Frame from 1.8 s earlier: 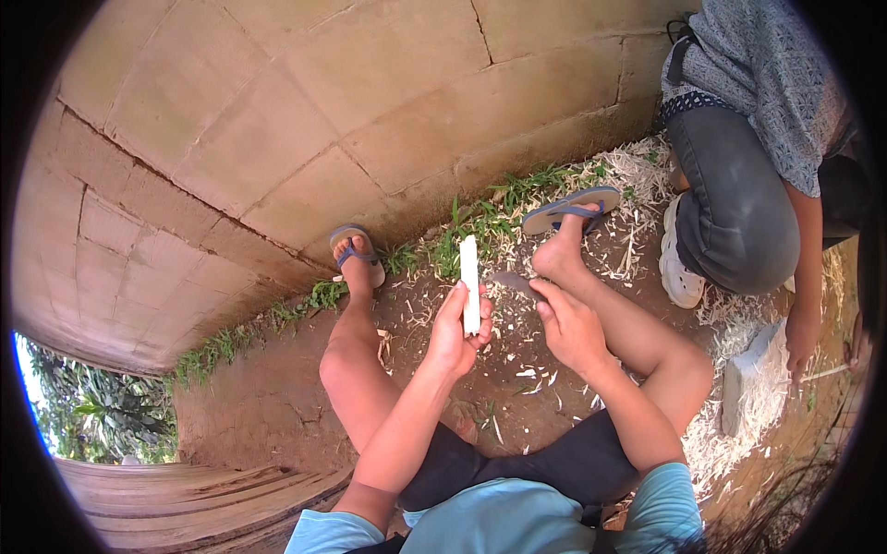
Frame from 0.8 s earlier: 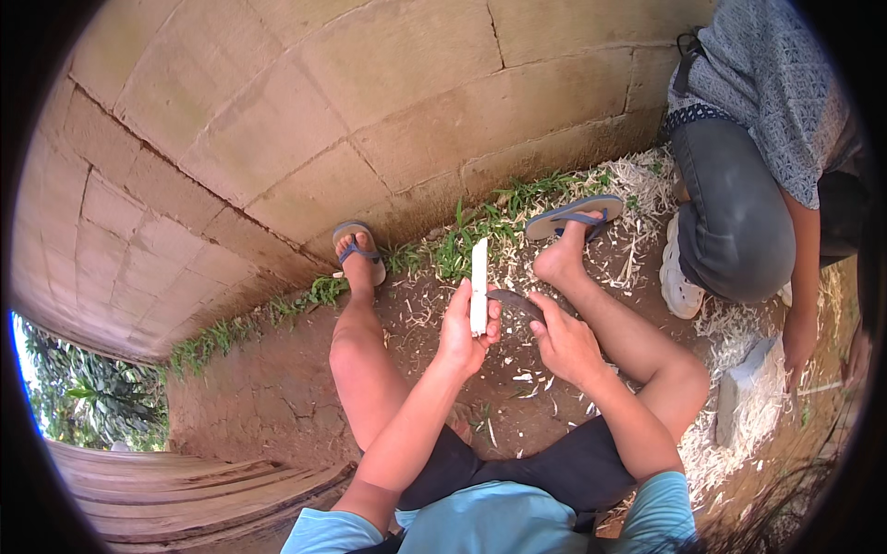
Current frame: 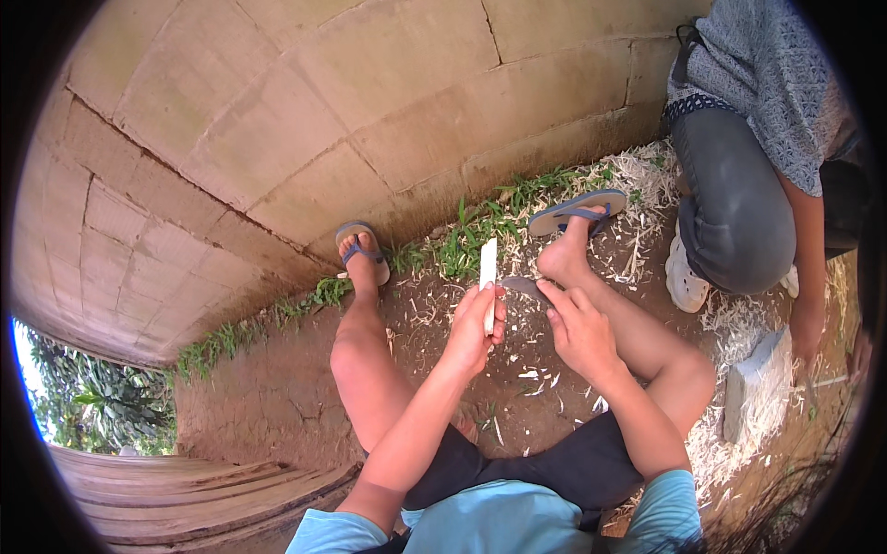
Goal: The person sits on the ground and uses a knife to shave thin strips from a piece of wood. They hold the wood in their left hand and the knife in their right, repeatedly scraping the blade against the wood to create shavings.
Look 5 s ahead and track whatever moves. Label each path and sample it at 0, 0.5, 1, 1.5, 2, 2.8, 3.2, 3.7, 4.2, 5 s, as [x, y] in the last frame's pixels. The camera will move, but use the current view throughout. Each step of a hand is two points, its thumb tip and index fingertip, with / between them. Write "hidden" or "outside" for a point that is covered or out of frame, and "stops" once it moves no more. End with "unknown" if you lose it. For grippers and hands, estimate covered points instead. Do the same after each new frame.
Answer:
pale wooden stick: [488, 285] [505, 287] [486, 286] [492, 285] [487, 286] [490, 288] [490, 287] [501, 285] [513, 289] [497, 280]
curved knife with wooden handle: [536, 292] [547, 275] [529, 291] [523, 300] [543, 281] [523, 296] [521, 297] [533, 293] [547, 270] [528, 293]
left hand: [489, 285]/[498, 296] [486, 281]/[518, 307] [459, 278]/[496, 296] [469, 282]/[501, 300] [464, 283]/[497, 300] [476, 286]/[500, 301] [475, 285]/[500, 301] [481, 283]/[510, 307] [493, 286]/[523, 312] [478, 277]/[507, 297]
right hand: [554, 314]/[545, 284] [561, 293]/[554, 266] [544, 310]/[534, 283] [538, 312]/[524, 287] [555, 296]/[546, 271] [541, 314]/[528, 291] [540, 315]/[527, 292] [552, 312]/[540, 286] [562, 287]/[553, 261] [546, 314]/[535, 285]

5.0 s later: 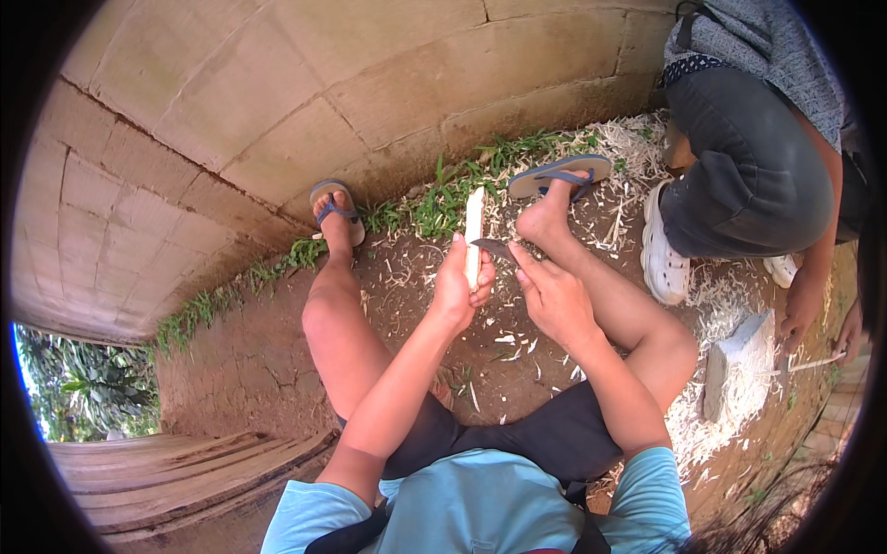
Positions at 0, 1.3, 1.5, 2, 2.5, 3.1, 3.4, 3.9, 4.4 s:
pale wooden stick: [474, 238] [531, 274] [472, 247] [471, 245] [474, 244] [508, 261] [458, 240] [521, 273] [467, 246]
curved knife with wooden handle: [506, 252] [572, 200] [531, 240] [506, 260] [508, 252] [547, 211] [492, 251] [556, 208] [500, 250]
left hand: [454, 235]/[484, 256] [514, 271]/[532, 304] [458, 241]/[484, 261] [454, 242]/[482, 258] [447, 243]/[484, 263] [474, 256]/[516, 284] [424, 235]/[469, 255] [478, 257]/[519, 290] [436, 238]/[476, 266]
right hand: [524, 275]/[514, 244] [579, 217]/[578, 194] [546, 252]/[541, 227] [521, 276]/[508, 244] [529, 273]/[511, 244] [556, 232]/[550, 205] [517, 269]/[499, 240] [563, 229]/[559, 203] [525, 273]/[504, 241]

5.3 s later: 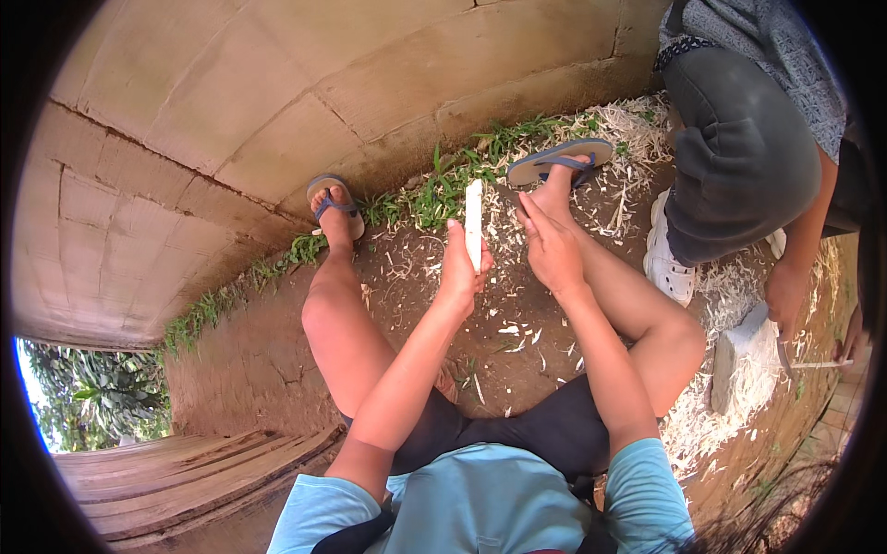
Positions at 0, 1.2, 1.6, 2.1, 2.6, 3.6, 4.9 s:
pale wooden stick: [474, 227] [467, 224] [470, 228] [475, 225] [477, 227] [477, 228] [454, 229]
curved knife with wooden handle: [525, 216] [516, 230] [511, 235] [502, 245] [504, 239] [502, 242] [482, 244]
left hand: [450, 221]/[483, 248] [455, 225]/[479, 239] [462, 228]/[479, 237] [458, 227]/[482, 245] [448, 224]/[483, 242] [438, 229]/[486, 248] [431, 228]/[471, 246]
right hand: [529, 226]/[523, 199] [533, 244]/[523, 218] [529, 253]/[520, 227] [517, 261]/[508, 234] [523, 261]/[511, 232] [532, 269]/[503, 233] [507, 270]/[487, 239]

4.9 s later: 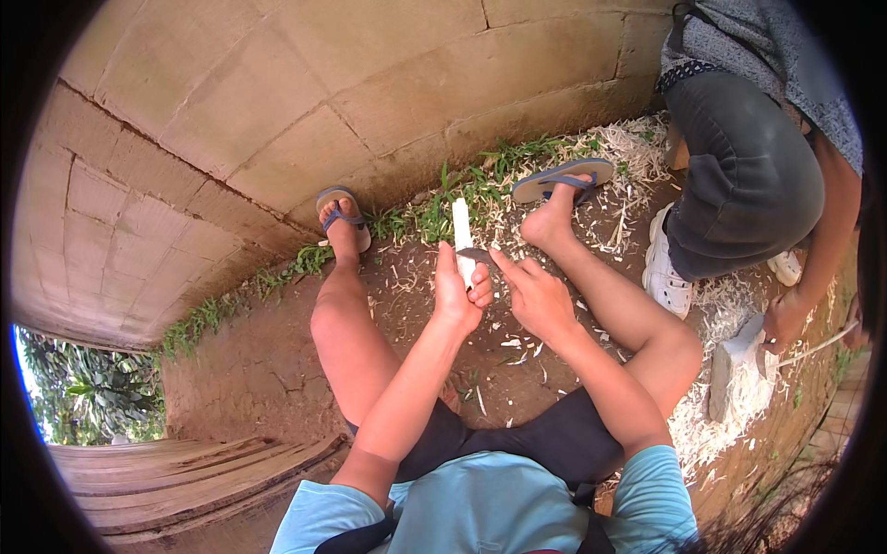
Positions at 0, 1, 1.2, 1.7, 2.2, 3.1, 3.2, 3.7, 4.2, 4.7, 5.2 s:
pale wooden stick: [463, 244] [465, 243] [475, 241] [481, 243] [488, 245] [493, 245] [489, 244] [487, 242] [484, 245] [475, 245] [479, 253]
curved knife with wooden handle: [489, 259] [502, 258] [511, 253] [514, 253] [520, 253] [520, 253] [526, 292] [517, 258] [514, 255] [502, 255] [507, 260]
left hand: [440, 242]/[479, 260] [445, 241]/[475, 260] [458, 241]/[484, 260] [464, 239]/[490, 265] [472, 239]/[494, 273] [472, 243]/[500, 273] [471, 242]/[498, 273] [468, 242]/[496, 270] [466, 244]/[494, 272] [456, 243]/[481, 272] [463, 246]/[485, 273]
right hand: [512, 284]/[495, 254] [520, 278]/[512, 246] [533, 282]/[518, 247] [535, 273]/[518, 246] [546, 269]/[525, 242] [530, 269]/[519, 245] [518, 279]/[507, 264] [529, 268]/[516, 244] [529, 268]/[516, 244] [518, 274]/[507, 247] [521, 280]/[512, 254]

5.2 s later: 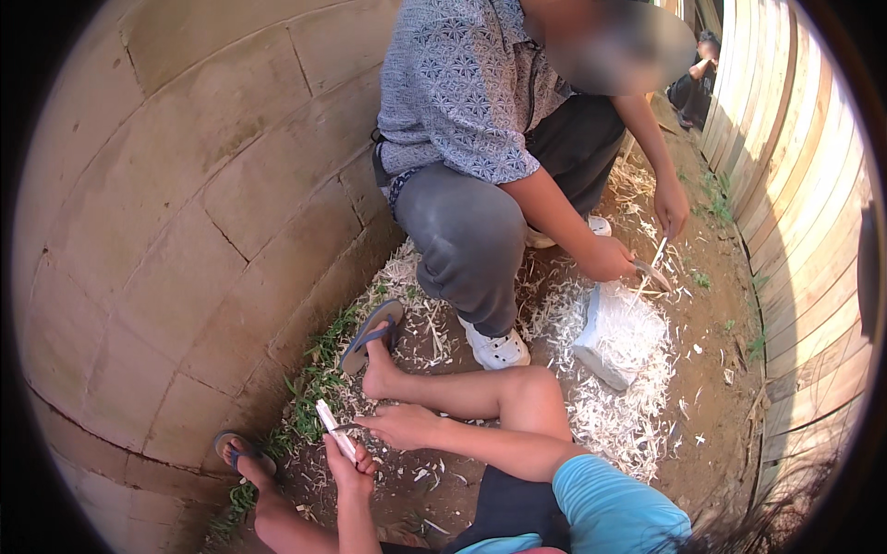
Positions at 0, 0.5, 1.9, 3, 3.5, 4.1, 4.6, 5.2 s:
pale wooden stick: [337, 432] [338, 435] [343, 427] [346, 427] [363, 425] [370, 424] [332, 429] [340, 427]
curved knife with wooden handle: [356, 425] [359, 427] [364, 415] [389, 406] [386, 410] [376, 415] [373, 424] [363, 420]
left hand: [323, 434]/[350, 443] [320, 435]/[351, 445] [335, 434]/[362, 440] [333, 431]/[362, 440] [349, 428]/[378, 442] [354, 426]/[377, 428] [321, 432]/[346, 431] [325, 432]/[349, 433]
right hand: [375, 432]/[358, 419] [378, 435]/[360, 421] [380, 418]/[359, 409] [366, 421]/[369, 408] [368, 420]/[371, 421] [379, 419]/[378, 413] [374, 427]/[372, 398] [367, 425]/[360, 403]

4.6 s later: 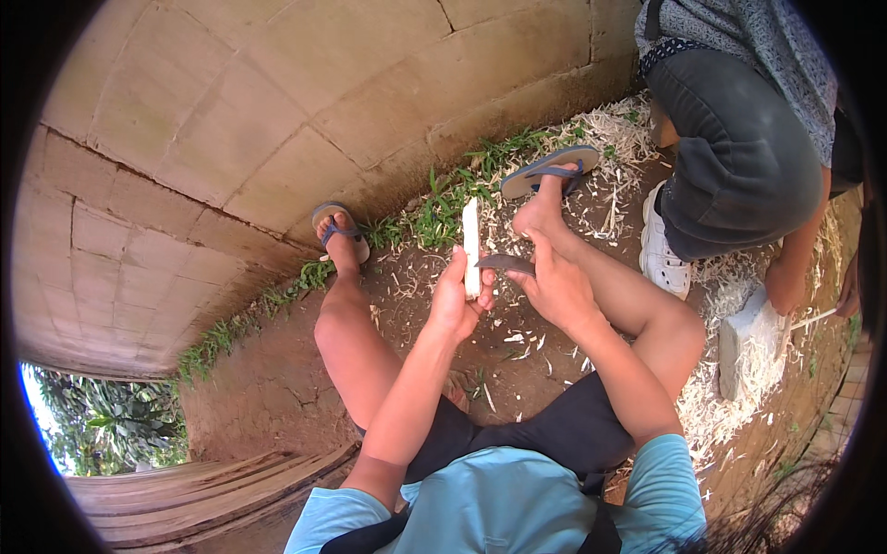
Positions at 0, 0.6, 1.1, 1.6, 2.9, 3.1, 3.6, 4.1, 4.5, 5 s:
pale wooden stick: [471, 248] [481, 249] [486, 251] [446, 262] [446, 292] [454, 294] [427, 294] [439, 296] [401, 260] [484, 208]
curved knife with wooden handle: [518, 266] [515, 258] [508, 244] [490, 261] [471, 295] [480, 290] [466, 289] [534, 259] [489, 217] [554, 219]
left hand: [456, 245]/[485, 258] [460, 247]/[486, 262] [469, 253]/[495, 271] [432, 261]/[459, 273] [437, 298]/[452, 302] [450, 301]/[468, 306] [418, 301]/[440, 306] [421, 303]/[446, 307] [385, 264]/[409, 269] [484, 209]/[485, 220]
right hand: [519, 270]/[534, 236] [517, 265]/[522, 236] [533, 253]/[522, 238] [507, 272]/[503, 260] [483, 300]/[474, 287] [494, 291]/[484, 279] [476, 289]/[469, 272] [524, 269]/[531, 248] [499, 239]/[499, 215] [554, 232]/[554, 215]

